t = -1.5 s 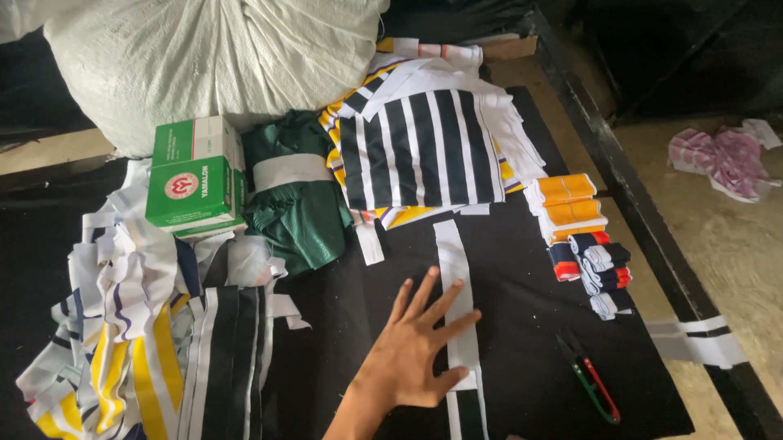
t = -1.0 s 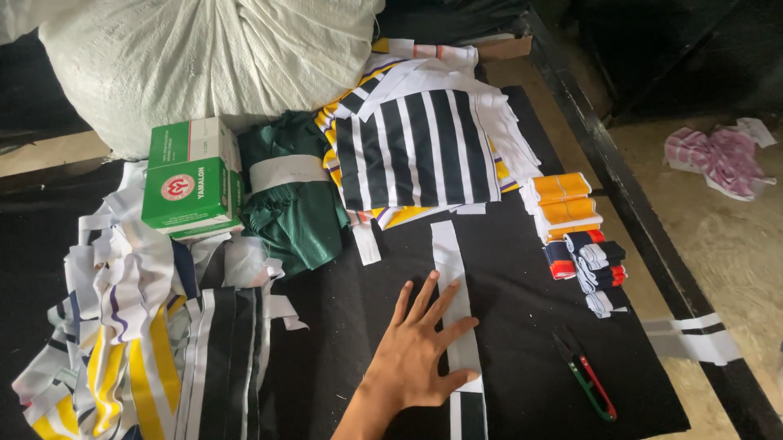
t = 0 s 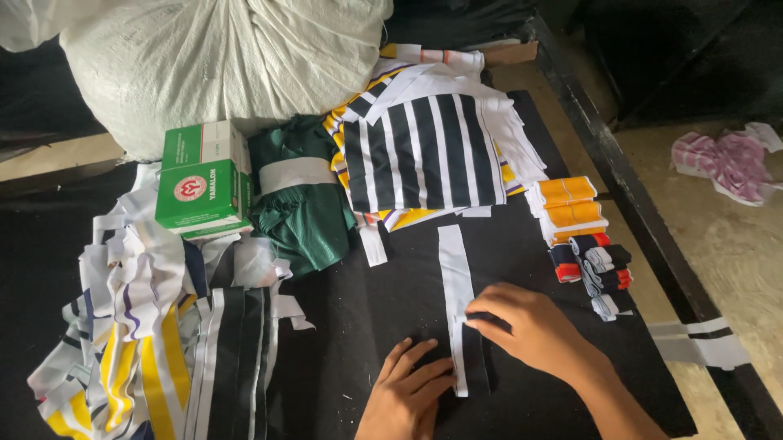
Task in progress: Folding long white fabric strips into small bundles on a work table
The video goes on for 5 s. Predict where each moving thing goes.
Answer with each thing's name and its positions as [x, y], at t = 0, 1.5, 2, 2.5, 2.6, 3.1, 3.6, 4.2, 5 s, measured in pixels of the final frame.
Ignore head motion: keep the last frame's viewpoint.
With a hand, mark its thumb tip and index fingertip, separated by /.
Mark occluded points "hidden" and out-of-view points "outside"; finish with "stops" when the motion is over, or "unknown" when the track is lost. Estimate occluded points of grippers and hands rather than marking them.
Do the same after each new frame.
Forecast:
white and dark green fabric strip: [462, 320] [465, 336] [476, 336] [473, 316] [474, 316] [472, 314] [474, 335] [477, 334] [481, 336]
left hand: [439, 383]/[455, 381] [439, 359]/[460, 341] [434, 379]/[468, 360] [454, 371]/[466, 359] [455, 371]/[466, 360] [458, 353]/[464, 341] [458, 365]/[464, 351] [466, 357]/[457, 311] [486, 379]/[460, 312]
right hand: [471, 324]/[468, 315] [478, 413]/[484, 410] [500, 386]/[505, 381] [484, 299]/[490, 297] [481, 297]/[489, 293] [476, 370]/[480, 345] [481, 369]/[479, 359] [487, 351]/[488, 344] [485, 342]/[478, 335]

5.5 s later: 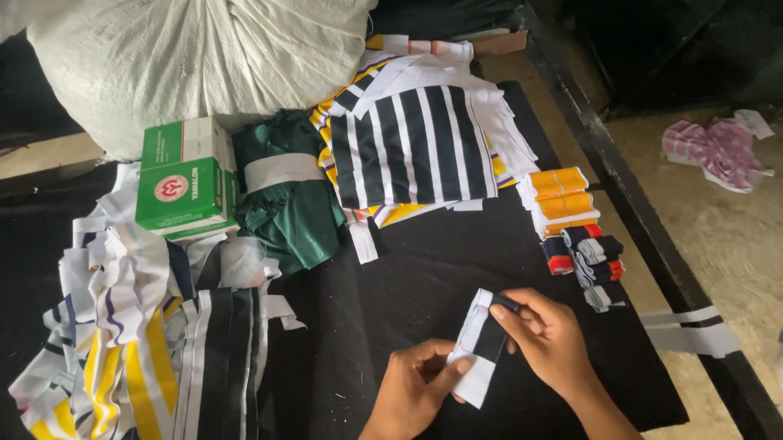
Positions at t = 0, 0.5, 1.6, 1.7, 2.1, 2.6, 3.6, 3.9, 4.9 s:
white and dark green fabric strip: [481, 346] [475, 343] [476, 343] [476, 343] [476, 344] [468, 357] [470, 354] [469, 357] [533, 333]
left hand: [471, 361]/[475, 352] [471, 369]/[460, 328] [461, 383]/[469, 376] [461, 378]/[468, 372] [457, 372]/[465, 366] [439, 358]/[449, 351] [468, 378]/[470, 358] [457, 377]/[457, 371] [455, 371]/[454, 362]
right hand: [497, 314]/[497, 308] [487, 318]/[490, 316] [485, 316]/[486, 308] [484, 316]/[485, 307] [486, 321]/[485, 311] [462, 377]/[464, 369] [475, 348]/[475, 344] [470, 366]/[468, 360] [538, 342]/[527, 326]

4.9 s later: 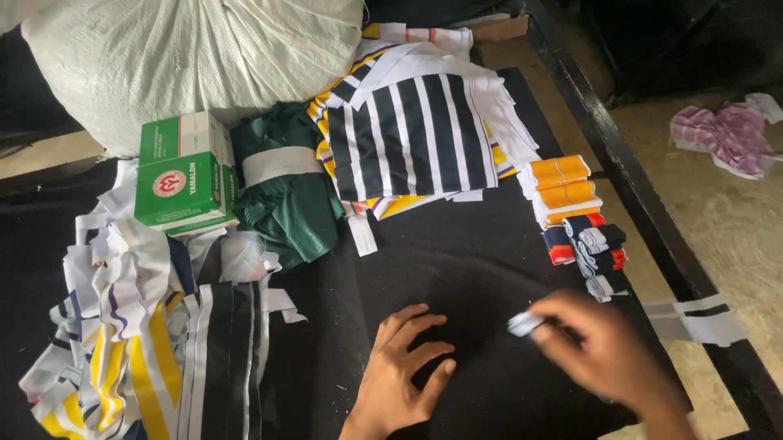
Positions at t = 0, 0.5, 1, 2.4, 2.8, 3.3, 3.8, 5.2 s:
white and dark green fabric strip: [533, 323] [617, 274] [610, 285] stops
white and dark green fabric strip: [212, 358] [212, 358] [212, 358] [206, 337] [216, 344] [218, 359] [411, 381] [481, 366]
left hand: [454, 361]/[454, 353] [458, 360]/[453, 352] [457, 360]/[453, 354] [222, 323]/[208, 307] [225, 319]/[230, 308] [232, 325]/[234, 317] [449, 435]/[465, 417] [454, 344]/[459, 346]
right hand: [539, 332]/[528, 316] [623, 278]/[628, 261] [620, 286]/[622, 278] [509, 336]/[500, 323] [504, 338]/[495, 327] [504, 341]/[493, 332] [454, 415]/[435, 368] [565, 403]/[543, 411]

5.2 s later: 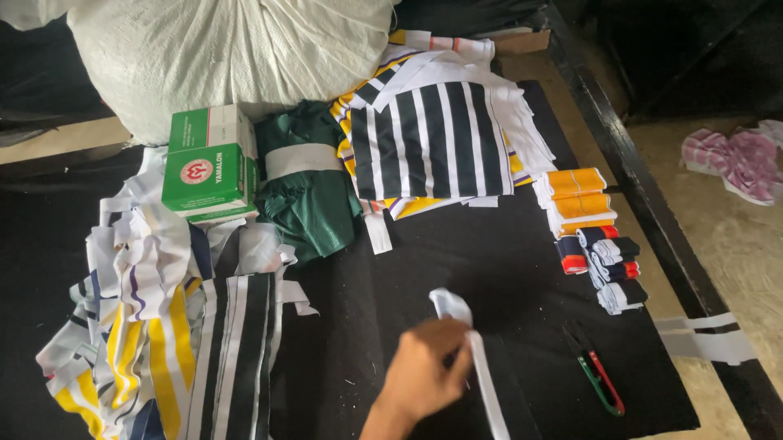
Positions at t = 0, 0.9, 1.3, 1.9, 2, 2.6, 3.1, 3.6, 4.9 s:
white and dark green fabric strip: [487, 373] [484, 319] [541, 348] [569, 314] [576, 294] [481, 319] [481, 318] [484, 314] [484, 291]
left hand: [467, 346]/[471, 348] [490, 355]/[483, 347] outside/[511, 433] outside [518, 431]/[524, 425] [492, 376]/[494, 341] [493, 359]/[499, 353] [469, 365]/[472, 396] [474, 388]/[471, 345]
right hand: [567, 418]/[544, 425] [490, 340]/[486, 337] [568, 321]/[565, 310] [617, 258]/[614, 240] [626, 246]/[622, 232] [504, 405]/[517, 413] [509, 432]/[492, 423] outside [482, 306]/[478, 296]

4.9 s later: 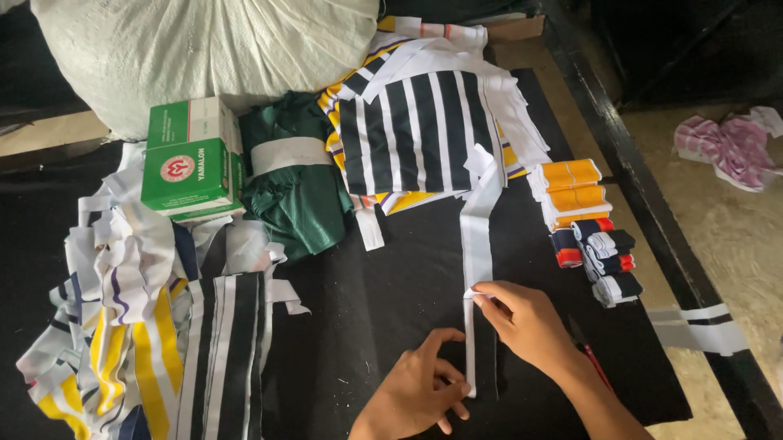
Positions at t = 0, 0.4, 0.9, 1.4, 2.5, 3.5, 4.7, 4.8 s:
white and dark green fabric strip: [480, 287] [480, 287] [479, 285] [481, 284] [486, 301] [485, 264] stops
left hand: [469, 386]/[467, 342] [471, 392]/[474, 344] [471, 382]/[480, 370] [471, 376]/[475, 370] [453, 361]/[478, 365] [456, 350]/[460, 346] [465, 346]/[461, 348] [465, 345]/[462, 347]
right hand: [478, 302]/[473, 292] [482, 299]/[479, 290] [480, 302]/[482, 281] [478, 394]/[474, 381] [500, 414]/[507, 410] [500, 304]/[503, 295] [494, 363]/[499, 359] [493, 363]/[498, 358]

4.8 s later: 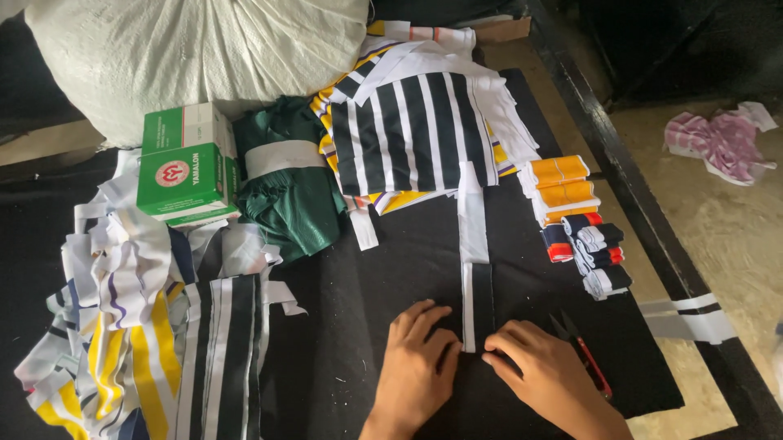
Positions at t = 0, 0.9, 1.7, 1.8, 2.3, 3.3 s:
white and dark green fabric strip: [475, 263] [477, 324] [479, 284] [477, 285] [475, 285] [485, 273]
left hand: [457, 340]/[454, 342] [441, 344]/[467, 324] [463, 338]/[457, 336] [461, 337]/[455, 333] [435, 330]/[445, 321] [434, 330]/[446, 316]
right hand: [487, 358]/[491, 353] [486, 409]/[489, 419] [495, 268]/[490, 263] [490, 266]/[485, 257] [472, 343]/[471, 338] [483, 315]/[483, 301]

